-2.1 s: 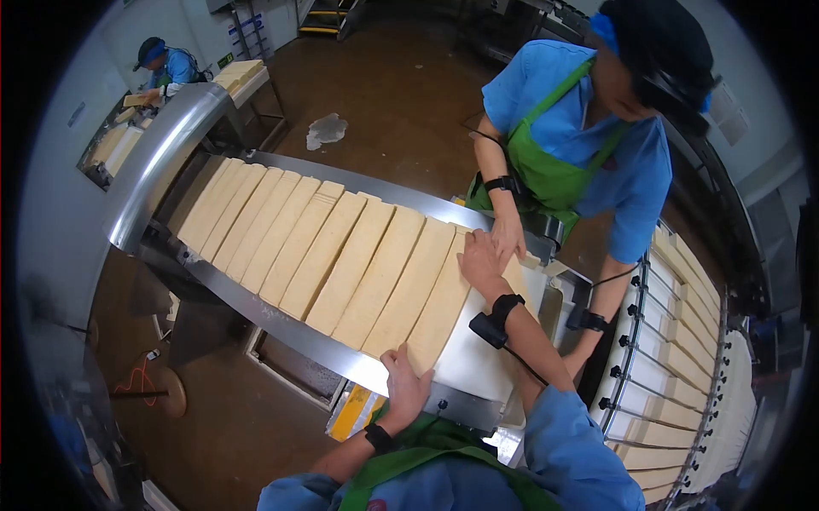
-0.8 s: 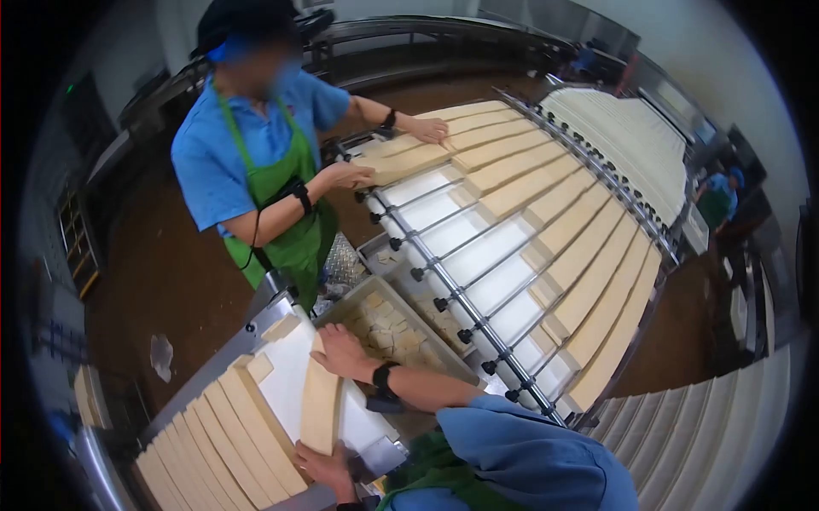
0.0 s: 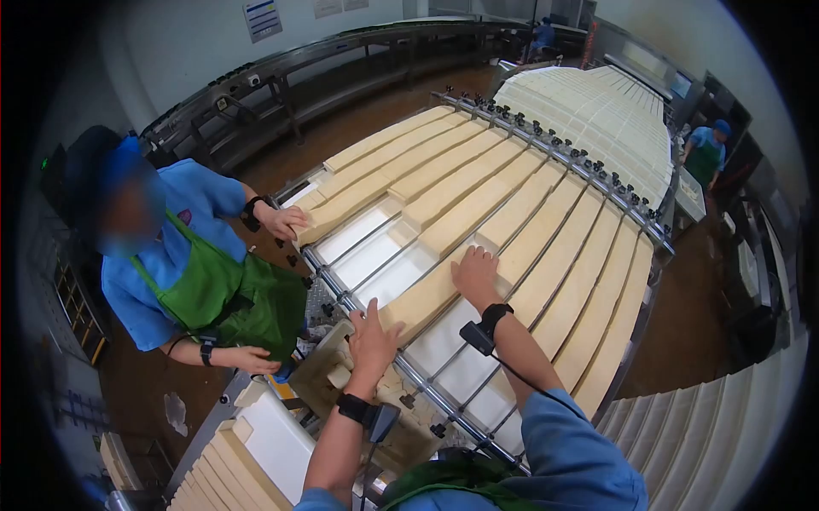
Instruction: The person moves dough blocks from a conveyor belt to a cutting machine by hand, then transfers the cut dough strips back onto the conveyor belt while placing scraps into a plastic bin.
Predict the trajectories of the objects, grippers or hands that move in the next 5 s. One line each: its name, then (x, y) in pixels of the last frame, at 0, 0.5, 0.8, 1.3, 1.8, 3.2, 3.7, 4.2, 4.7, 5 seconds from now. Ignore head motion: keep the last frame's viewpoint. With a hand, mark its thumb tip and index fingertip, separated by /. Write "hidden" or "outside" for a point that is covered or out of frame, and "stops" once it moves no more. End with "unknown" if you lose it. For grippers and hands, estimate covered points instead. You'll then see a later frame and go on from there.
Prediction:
long dough block: (426, 296) (424, 294) (419, 287) (452, 287) stops
long dough block: (250, 473) (250, 473) (250, 473) (273, 469) (279, 468) (446, 333) (450, 328) (463, 313) stops
long dough block: outside outside outside outside outside outside outside outside (265, 477) (270, 473)
small dough scrap: hidden (386, 326) (312, 399) hidden hidden hidden hidden hidden hidden hidden
left hand: (399, 331)/(373, 302) (391, 330)/(371, 306) (325, 417)/(298, 398) outside outside (423, 386)/(397, 348) (418, 360)/(394, 340) (376, 387)/(359, 365) outside outside
right hand: (450, 268)/(467, 257) (398, 331)/(398, 299) (389, 330)/(381, 304) (234, 448)/(222, 437) (233, 443)/(228, 425) (462, 290)/(485, 283) (462, 310)/(481, 286) (416, 365)/(410, 334) (268, 452)/(253, 436) (225, 456)/(213, 441)

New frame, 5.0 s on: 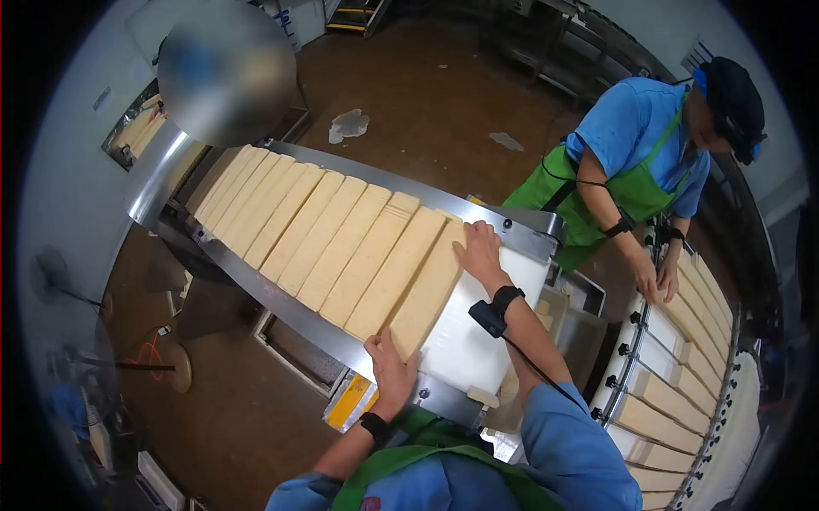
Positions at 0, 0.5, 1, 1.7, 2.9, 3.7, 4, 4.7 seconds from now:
long dough block: (426, 289) (451, 300) (479, 322) (605, 433) (626, 445) (637, 455) stops
left hand: (417, 355)/(385, 328) (428, 351)/(401, 322) (455, 363)/(454, 327) (600, 457)/(632, 433) (602, 430)/(625, 415) (510, 405)/(517, 388) (509, 409)/(514, 394) (507, 419)/(512, 402)
right hand: (455, 245)/(466, 226) (471, 252)/(482, 239) (547, 315)/(569, 305) (643, 439)/(646, 445) (604, 444)/(622, 434) (612, 444)/(618, 437) (611, 444)/(616, 437) (606, 439)/(608, 432)

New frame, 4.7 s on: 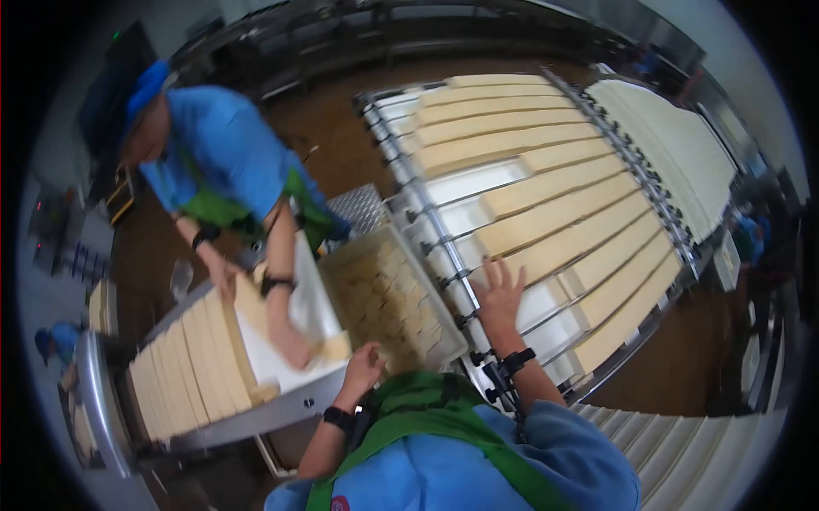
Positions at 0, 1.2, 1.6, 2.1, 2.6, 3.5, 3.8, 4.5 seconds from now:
long dough block: (224, 354) (216, 348) (220, 350) (261, 328) (374, 297) (540, 313) (551, 308) (553, 305)
left hand: (384, 360)/(377, 345) (258, 389)/(231, 394) (261, 387)/(235, 391) (278, 372)/(247, 358) (337, 343)/(311, 313) (490, 343)/(489, 312) (508, 329)/(508, 303) (464, 329)/(486, 297)
right hand: (477, 289)/(472, 283) (228, 312)/(219, 297) (220, 307)/(219, 291) (281, 279)/(291, 261) (418, 272)/(444, 252) (566, 278)/(589, 270) (536, 309)/(559, 293) (494, 341)/(492, 322)

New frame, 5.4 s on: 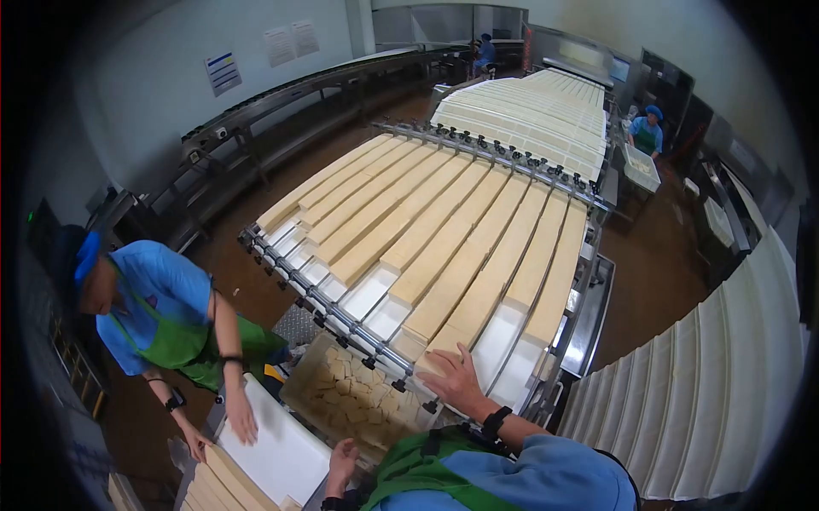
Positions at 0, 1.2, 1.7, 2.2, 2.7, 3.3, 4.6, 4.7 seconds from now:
long dough block: (462, 324) (430, 344) (427, 345) (425, 347) (431, 345) (439, 336) stops
long dough block: (248, 498) (248, 498) (248, 498) (248, 498) (248, 498) (259, 481) (304, 436) (347, 408)
left hand: (355, 448)/(352, 440) (386, 460)/(384, 447) (387, 462)/(384, 449) (383, 459)/(381, 447) (309, 492)/(303, 485) outside (300, 480)/(269, 469) (325, 455)/(295, 435)
right hand: (426, 383)/(421, 374) (428, 379)/(421, 375) (428, 377)/(418, 373) (426, 375)/(417, 372) (429, 374)/(414, 353) (216, 465)/(203, 454) (310, 405)/(318, 383) (380, 368)/(395, 351)

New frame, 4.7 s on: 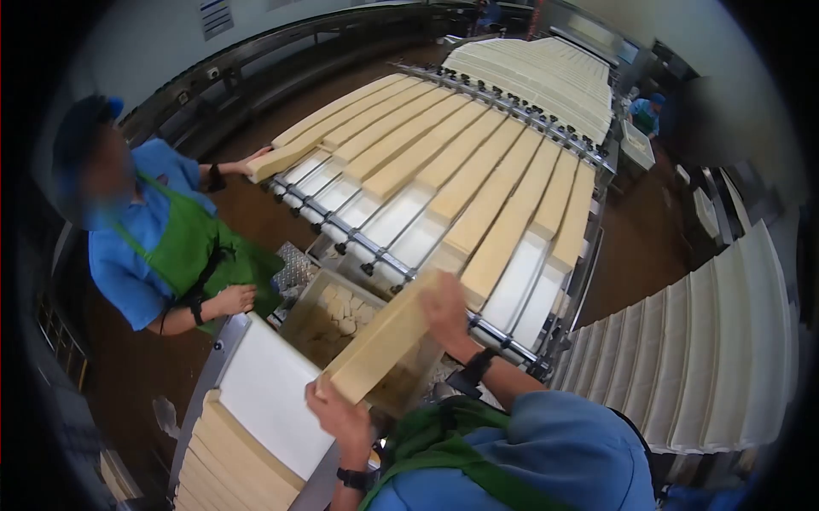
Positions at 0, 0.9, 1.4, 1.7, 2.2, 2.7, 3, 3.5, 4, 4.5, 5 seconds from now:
long dough block: (385, 339) (523, 276) (515, 276) (524, 276) stops
long dough block: (250, 454) (250, 454) (250, 454) (255, 443) (265, 436) (266, 433) (269, 427) (288, 401) (335, 366) (538, 314) (547, 302)
small dough scrap: hidden (495, 322) (374, 356) hidden hidden hidden hidden hidden hidden hidden hidden
left hand: (357, 396)/(325, 375) (502, 323)/(483, 296) (387, 366)/(360, 351) (305, 469)/(282, 479) (301, 468)/(277, 483) (303, 465)/(279, 479) (304, 460)/(279, 473) (310, 449)/(276, 453) (335, 413)/(302, 404) (524, 373)/(510, 337) (532, 339)/(509, 319)
right hand: (423, 292)/(437, 275) (504, 313)/(510, 283) (486, 324)/(487, 286) (309, 389)/(291, 373) (220, 415)/(210, 401) (222, 411)/(213, 400) (226, 404)/(218, 391) (259, 362)/(257, 343) (344, 315)/(343, 293) (575, 262)/(568, 256) (566, 275)/(570, 261)

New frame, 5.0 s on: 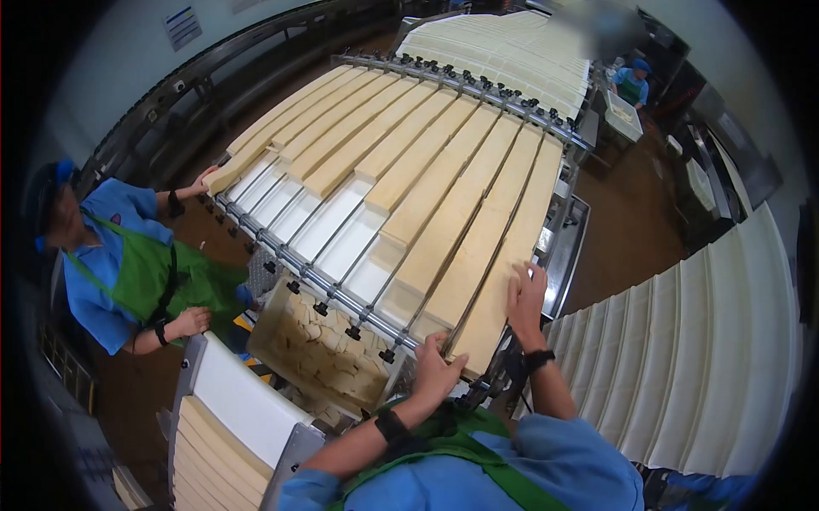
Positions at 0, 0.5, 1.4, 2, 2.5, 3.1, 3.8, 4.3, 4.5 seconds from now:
long dough block: (228, 447) (228, 447) (233, 429) (237, 429) (246, 406) (275, 274) (314, 206) (310, 208) (275, 223)
left hand: (465, 359)/(441, 336) (432, 375)/(431, 332) (265, 467)/(248, 481) (267, 463)/(246, 474) (269, 444)/(238, 452) (266, 332)/(231, 315) (290, 248)/(272, 233) (266, 315)/(245, 300) (257, 392)/(248, 379)
right hand: (511, 282)/(515, 265) (469, 367)/(460, 333) (206, 420)/(190, 409) (195, 411)/(186, 399) (208, 372)/(208, 353) (288, 219)/(297, 198) (308, 231)/(313, 202) (298, 261)/(282, 242) (264, 273)/(252, 248)

